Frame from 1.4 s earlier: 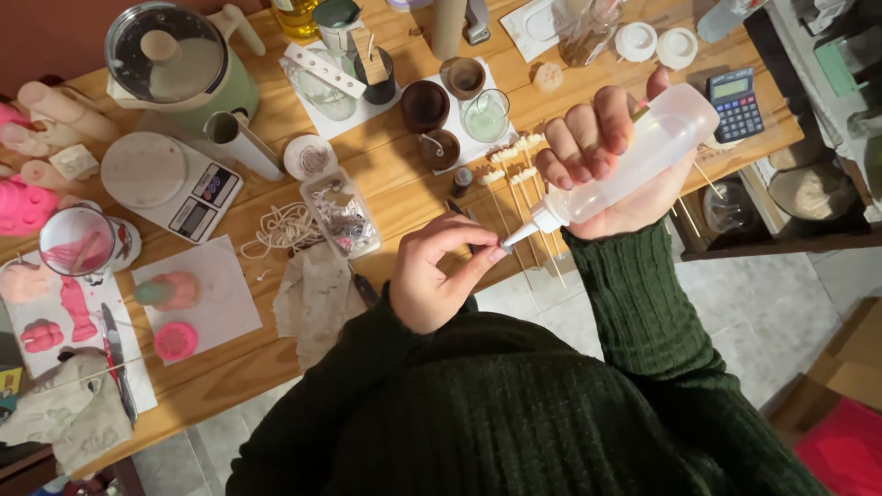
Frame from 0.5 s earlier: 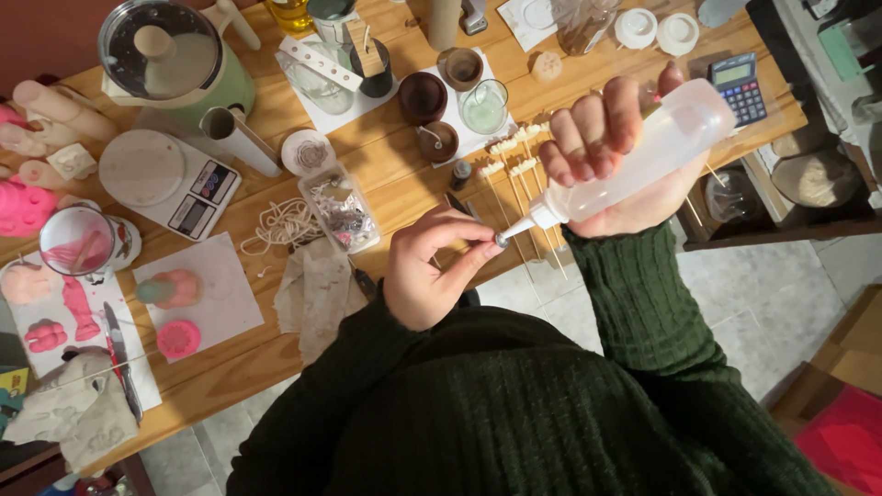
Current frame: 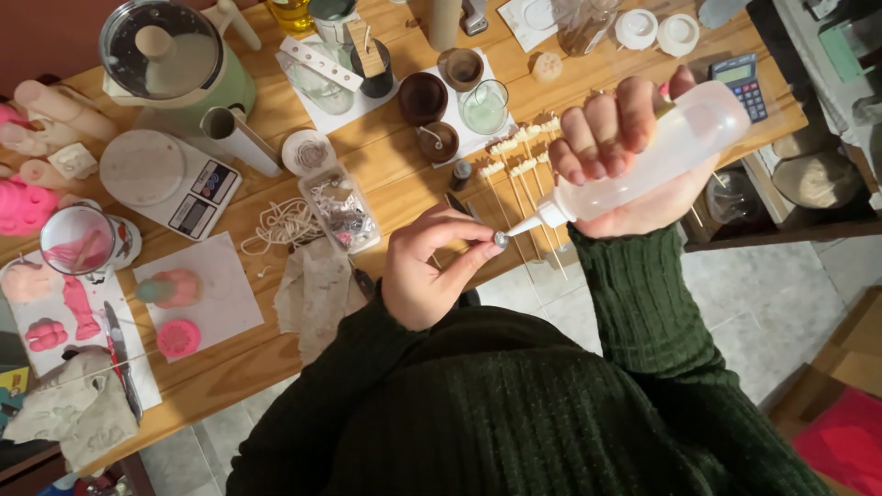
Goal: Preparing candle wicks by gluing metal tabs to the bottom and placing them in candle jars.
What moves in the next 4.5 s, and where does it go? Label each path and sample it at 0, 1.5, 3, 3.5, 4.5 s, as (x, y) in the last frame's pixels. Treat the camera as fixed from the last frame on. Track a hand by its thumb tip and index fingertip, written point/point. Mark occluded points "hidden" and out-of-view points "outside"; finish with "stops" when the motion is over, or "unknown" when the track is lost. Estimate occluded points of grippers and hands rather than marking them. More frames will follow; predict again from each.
clear squeeze glue bottle: (648, 154) (658, 176) (491, 191) (413, 223) (413, 232)
white wick with metal tab: (493, 242) (498, 247) (359, 213) (351, 263) (448, 208)
left hand: (495, 250)/(492, 237) (501, 255)/(493, 241) (368, 221)/(363, 219) (345, 252)/(344, 252) (446, 215)/(452, 211)
right hand: (687, 80)/(645, 148) (703, 105)/(655, 168) (530, 136)/(495, 158) (416, 207)/(399, 224) (454, 212)/(447, 204)

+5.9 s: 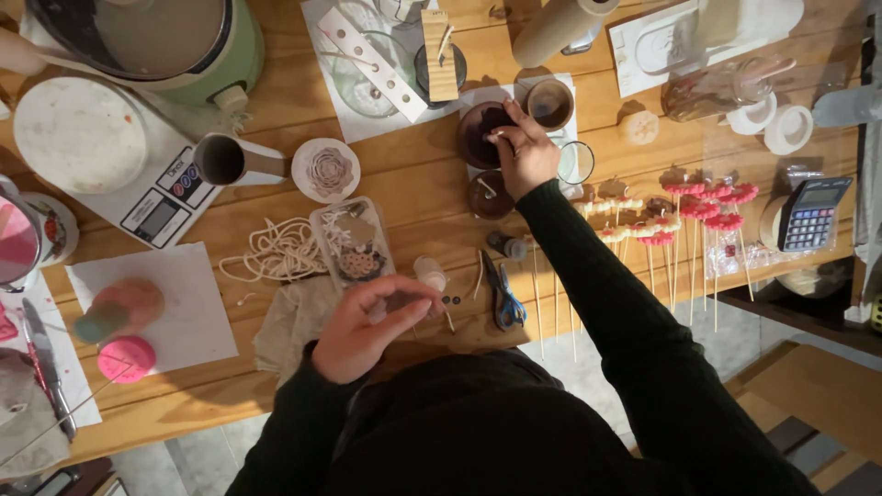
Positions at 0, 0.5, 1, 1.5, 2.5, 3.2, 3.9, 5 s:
white wick with metal tab: (492, 136) (486, 134) (492, 137) (491, 134) (494, 172) stops
stained off-white rag: (292, 325) (292, 325) (292, 325) (292, 325) (292, 325) (292, 325) (309, 381) (298, 407)
left hand: (430, 309)/(438, 298) (468, 171)/(477, 151) (473, 145)/(485, 133) (475, 144)/(486, 132) (388, 338)/(375, 337) (349, 379)/(321, 385) (309, 352)/(299, 355) (316, 386)/(317, 381)
right hand: (489, 135)/(496, 137) (501, 147)/(499, 132) (492, 172)/(490, 142) (488, 170)/(489, 140) (581, 313)/(557, 349) (466, 362)/(476, 364) (319, 384)/(323, 380) (472, 340)/(476, 336)

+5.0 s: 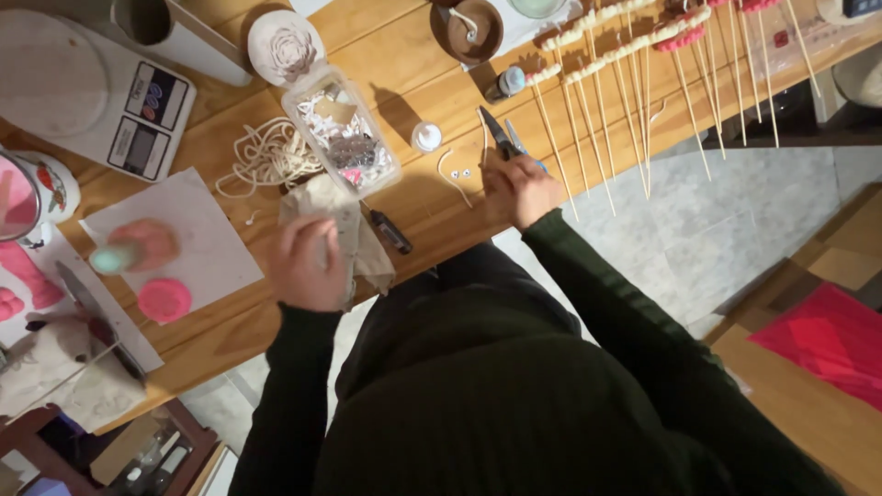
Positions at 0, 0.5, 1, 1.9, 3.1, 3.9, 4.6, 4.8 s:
clear squeeze glue bottle: (426, 138) (426, 138) (426, 138) outside (839, 78) outside outside outside
white wick with metal tab: (485, 143) (480, 211) (452, 232) (489, 199) (526, 228) (549, 223) stops
left hand: (332, 232)/(331, 225) (444, 225)/(448, 215) (447, 241)/(447, 235) (497, 279)/(498, 266) (558, 304)/(566, 271) (582, 332)/(581, 319) stops
right hand: (493, 177)/(496, 172) (481, 215)/(485, 211) (461, 229)/(467, 211) outside outside unknown

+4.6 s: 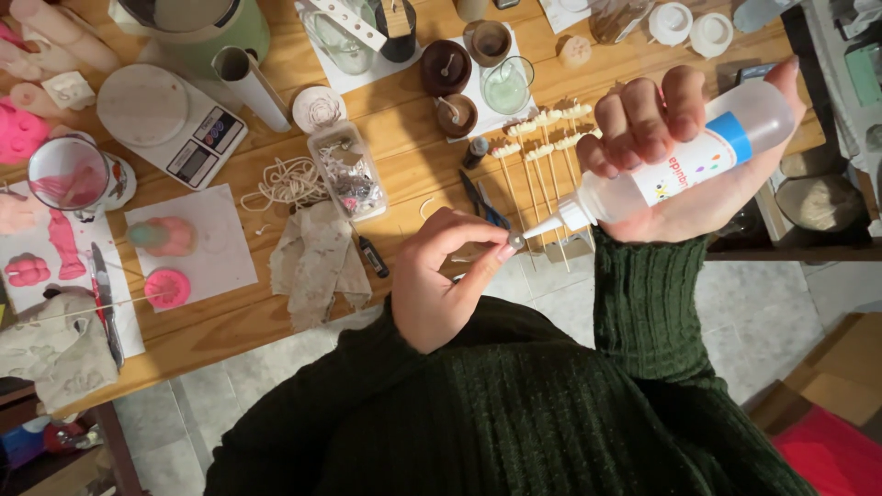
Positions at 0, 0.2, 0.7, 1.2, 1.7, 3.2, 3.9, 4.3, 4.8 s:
right hand: (789, 70)/(695, 145) (787, 73)/(691, 142) (781, 71)/(686, 143) (827, 65)/(638, 163) (783, 48)/(674, 145) (768, 77)/(678, 162) (776, 94)/(683, 164) (775, 97)/(684, 164) (786, 96)/(685, 165)

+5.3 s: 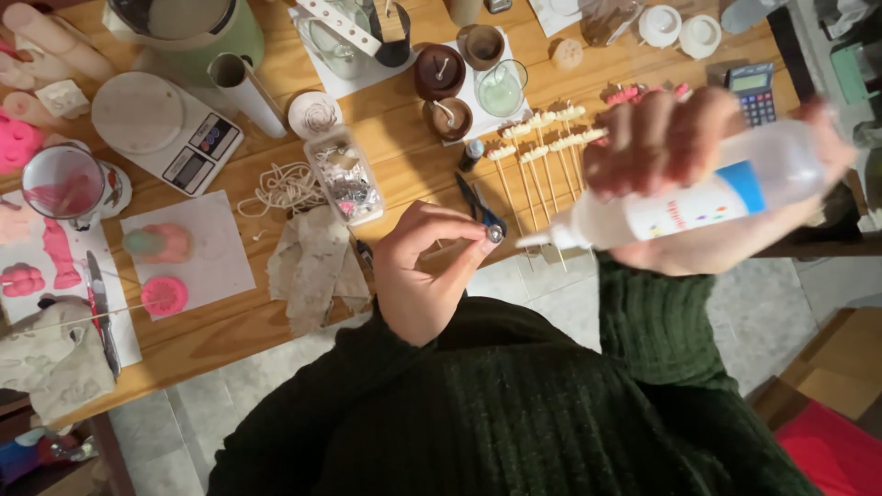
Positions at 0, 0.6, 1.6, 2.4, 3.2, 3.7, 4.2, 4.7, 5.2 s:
clear squeeze glue bottle: (685, 196) (636, 147) (471, 200) (399, 174) (385, 177) stops
white wick with metal tab: (487, 237) (475, 239) (336, 242) (354, 246) (420, 199) (460, 185) (510, 5) (469, 37) (467, 39)
left hand: (494, 244)/(483, 236) (490, 243)/(481, 233) (334, 225)/(327, 219) (340, 228)/(348, 218) (415, 181)/(424, 177) (444, 188)/(459, 172) (396, 132)/(403, 138) (376, 113)/(390, 114) (392, 59)/(393, 62)
right hand: (824, 116)/(683, 179) (828, 89)/(675, 97) (500, 187)/(482, 200) (389, 190)/(407, 160) (416, 190)/(424, 174) (462, 168)/(462, 161) (504, 15)/(508, 12) (468, 49)/(468, 46) (468, 49)/(467, 47)

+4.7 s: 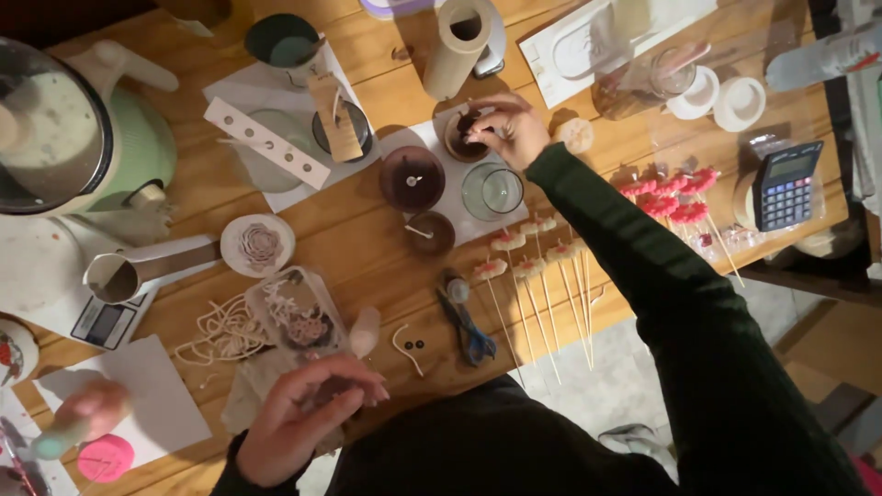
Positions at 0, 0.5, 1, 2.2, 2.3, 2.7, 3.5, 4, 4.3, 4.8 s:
white wick with metal tab: (473, 131) (470, 133) (469, 141) (472, 146) (470, 145) (470, 147) (468, 148) (466, 150) hidden hidden
left hand: (356, 398)/(373, 387) (369, 282)/(371, 274) (445, 156)/(442, 138) (458, 143)/(447, 125) (456, 141)/(447, 126) (452, 141)/(447, 128) (451, 127)/(448, 125) (422, 173)/(406, 129) (334, 423)/(344, 417) (402, 424)/(401, 439)
right hand: (471, 138)/(472, 134) (471, 138)/(470, 135) (467, 141)/(471, 140) (485, 155)/(494, 144) (484, 156)/(495, 144) (484, 158)/(496, 147) (486, 156)/(496, 145) (584, 147)/(578, 136) (590, 315)/(580, 327) (444, 365)/(459, 353)

